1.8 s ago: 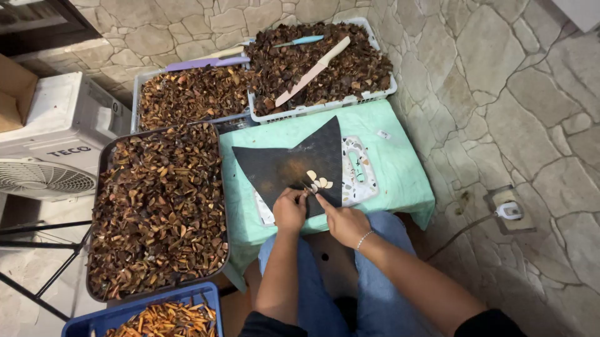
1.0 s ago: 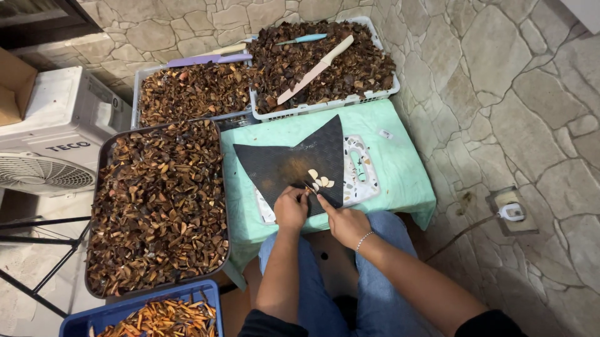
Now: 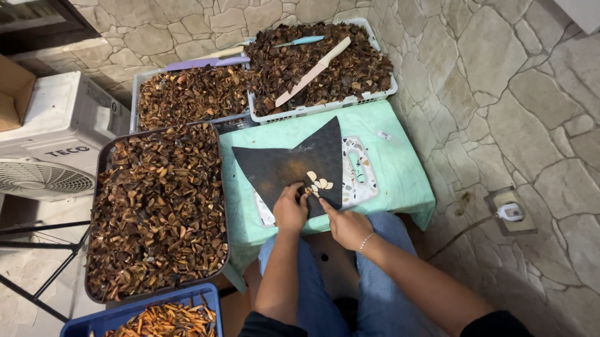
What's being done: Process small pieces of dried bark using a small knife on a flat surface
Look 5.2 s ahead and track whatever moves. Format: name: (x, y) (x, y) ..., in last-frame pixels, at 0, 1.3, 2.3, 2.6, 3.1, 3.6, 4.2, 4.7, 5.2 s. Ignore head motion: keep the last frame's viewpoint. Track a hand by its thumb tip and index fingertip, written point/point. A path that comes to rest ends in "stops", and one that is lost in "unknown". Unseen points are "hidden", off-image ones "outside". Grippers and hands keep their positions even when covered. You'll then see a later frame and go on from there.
small brown bark piece: (307, 191) (292, 190) (300, 190) stops
left hand: (305, 195)/(304, 185) (288, 193)/(288, 191) (299, 194)/(298, 193) stops

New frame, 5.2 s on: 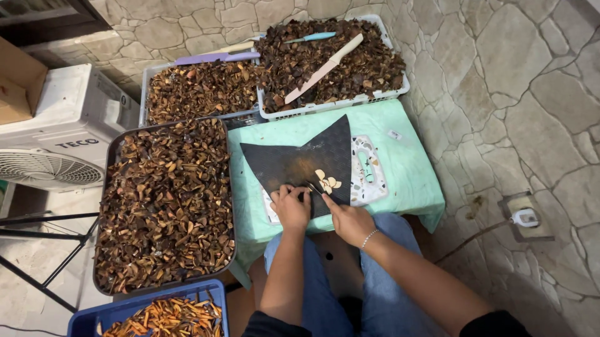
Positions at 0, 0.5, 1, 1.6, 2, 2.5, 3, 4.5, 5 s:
small green-handled knife: (322, 195) (320, 196) (318, 194) (318, 198) (318, 198) (325, 192) (324, 190) (335, 187) (339, 185)
right hand: (334, 215)/(323, 196) (335, 217)/(321, 197) (334, 214)/(320, 197) (333, 214)/(318, 202) (333, 215)/(318, 201) (335, 211)/(324, 192) (334, 209)/(325, 192) (341, 204)/(341, 181) (343, 203)/(344, 181)

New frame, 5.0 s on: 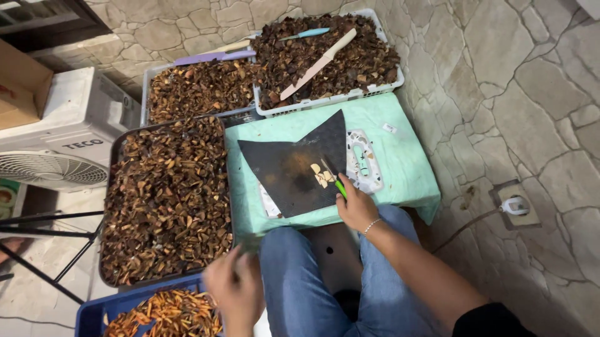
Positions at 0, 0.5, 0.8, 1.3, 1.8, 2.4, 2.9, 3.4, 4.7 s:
small green-handled knife: (336, 179) (337, 177) (337, 176) (328, 186) (322, 190) (320, 187) (318, 187) stops
orange-brown bark piece: hidden (311, 171) (312, 171) (303, 182) stops
left hand: (245, 260)/(241, 248) (315, 175)/(308, 166) (319, 174)/(312, 167) (308, 192)/(301, 184) (303, 188)/(301, 182) stops
right hand: (340, 196)/(340, 174) (341, 194)/(342, 172) (341, 194)/(342, 171) (334, 200)/(328, 182) (332, 204)/(323, 188) (330, 206)/(321, 189) (329, 205)/(320, 187) stops

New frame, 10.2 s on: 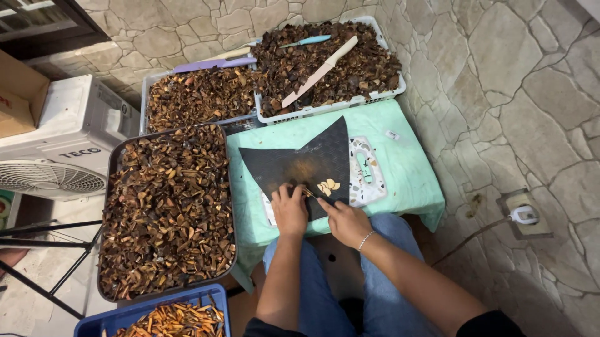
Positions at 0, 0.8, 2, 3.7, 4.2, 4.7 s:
small green-handled knife: (317, 198) (327, 189) (322, 195) (315, 194) (315, 195) (324, 183)
right hand: (331, 216)/(317, 200) (335, 208)/(327, 190) (331, 212)/(321, 193) (340, 202)/(347, 176) (324, 211)/(328, 194) (337, 201)/(337, 198)

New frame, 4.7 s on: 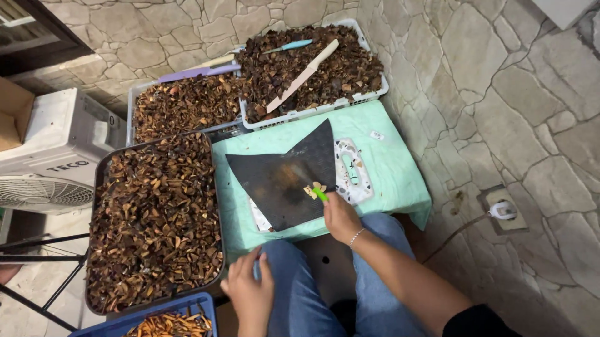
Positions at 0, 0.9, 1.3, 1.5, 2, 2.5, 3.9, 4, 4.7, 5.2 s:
small green-handled knife: (312, 186) (334, 177) (338, 177) (331, 180) (309, 194) (308, 197) (305, 195) stops
pale oval bark piece: hidden hidden hidden (304, 185) (291, 191) (296, 193) stops
left hand: (265, 258)/(262, 249) (317, 191)/(312, 182) (319, 190)/(314, 182) (306, 192)/(300, 185) (291, 198)/(285, 192) (296, 200)/(290, 193) stops
right hand: (325, 204)/(326, 201) (339, 193)/(339, 191) (337, 190)/(340, 183) (333, 192)/(333, 182) (320, 215)/(310, 194) (320, 217)/(309, 196) (316, 217)/(305, 197) stops

